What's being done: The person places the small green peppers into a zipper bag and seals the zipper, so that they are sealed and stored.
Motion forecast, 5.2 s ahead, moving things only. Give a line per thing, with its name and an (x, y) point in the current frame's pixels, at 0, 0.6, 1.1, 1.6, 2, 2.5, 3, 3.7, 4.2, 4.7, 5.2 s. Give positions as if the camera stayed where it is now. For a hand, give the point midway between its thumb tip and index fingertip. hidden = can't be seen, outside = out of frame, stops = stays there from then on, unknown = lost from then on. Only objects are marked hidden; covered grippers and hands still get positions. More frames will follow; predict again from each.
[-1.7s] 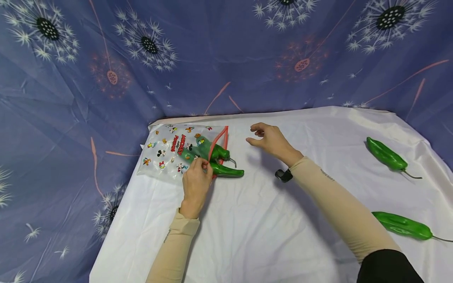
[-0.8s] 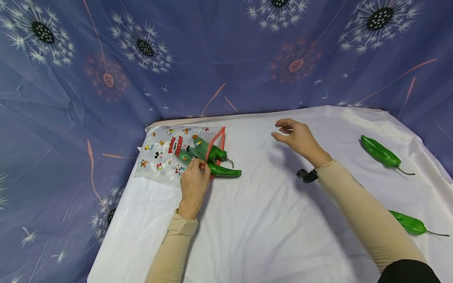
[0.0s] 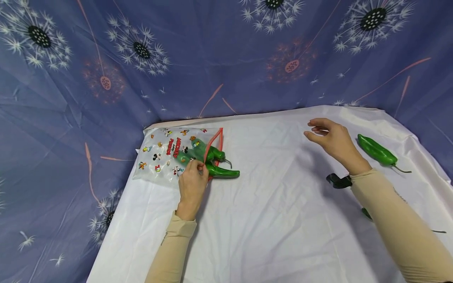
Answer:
green pepper: (366, 212) (366, 212) (366, 212) (366, 212) (366, 212) (366, 212) (398, 221) (399, 219) (401, 209) (399, 195) (389, 183)
right hand: (309, 127) (345, 136) (374, 154) (398, 175) (407, 190) (409, 205) (404, 215) (413, 223) (410, 215) (410, 200) (403, 189)

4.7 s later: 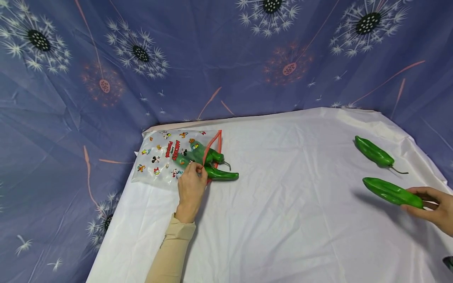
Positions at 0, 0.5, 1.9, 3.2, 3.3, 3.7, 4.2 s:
green pepper: (393, 193) (385, 183) (344, 154) (291, 137) (288, 136) (274, 136) (258, 143)
right hand: (407, 201) (400, 190) (358, 159) (303, 141) (299, 140) (286, 141) (269, 147)

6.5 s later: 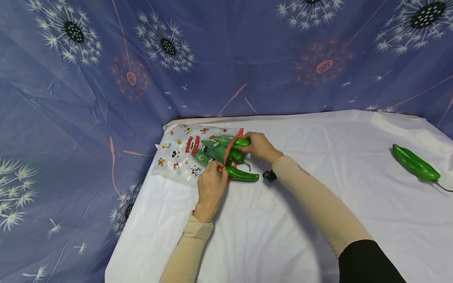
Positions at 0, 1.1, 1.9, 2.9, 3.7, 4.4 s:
green pepper: (415, 164) (415, 164) (415, 164) (415, 164) (415, 164) (428, 163)
right hand: (241, 145) (237, 140) (265, 127) (355, 119) (429, 156) (439, 172)

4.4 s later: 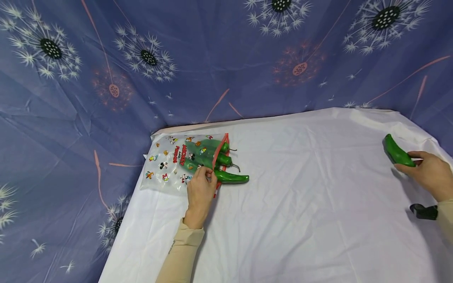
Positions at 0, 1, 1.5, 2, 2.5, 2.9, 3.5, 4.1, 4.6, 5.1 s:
green pepper: (399, 153) (401, 151) (374, 144) (316, 154) (282, 176) (265, 176) (243, 173) (230, 169) (222, 168) (210, 165)
right hand: (411, 162) (416, 159) (386, 151) (329, 160) (296, 181) (277, 182) (254, 178) (242, 172) (235, 170) (222, 169)

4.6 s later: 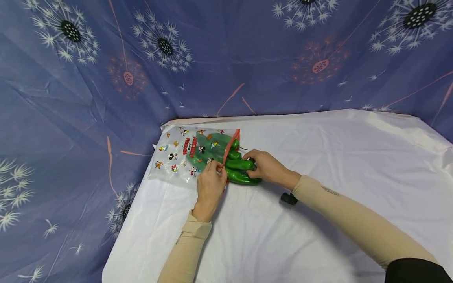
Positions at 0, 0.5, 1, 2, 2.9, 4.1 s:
green pepper: (236, 164) (223, 160) (215, 157) (211, 155) stops
green pepper: (240, 178) (240, 178) (240, 178) (236, 171) (231, 171) (243, 181)
right hand: (246, 167) (233, 165) (222, 165) (250, 162) (244, 170) (248, 151)

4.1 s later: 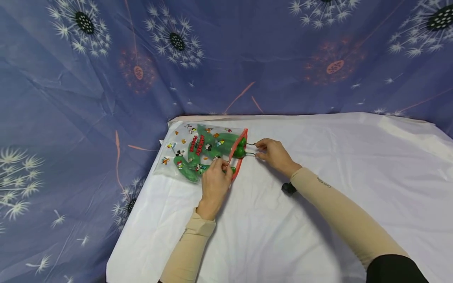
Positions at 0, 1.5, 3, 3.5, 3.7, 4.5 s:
clear cartoon-print zipper bag: (202, 152) (200, 150) (231, 165) stops
green pepper: (230, 140) (217, 135) (241, 141) stops
left hand: (227, 167) (228, 167) (271, 178) (263, 203) (261, 203) (267, 203)
right hand: (256, 151) (230, 151) (290, 173) (283, 187) (279, 198) (268, 200)

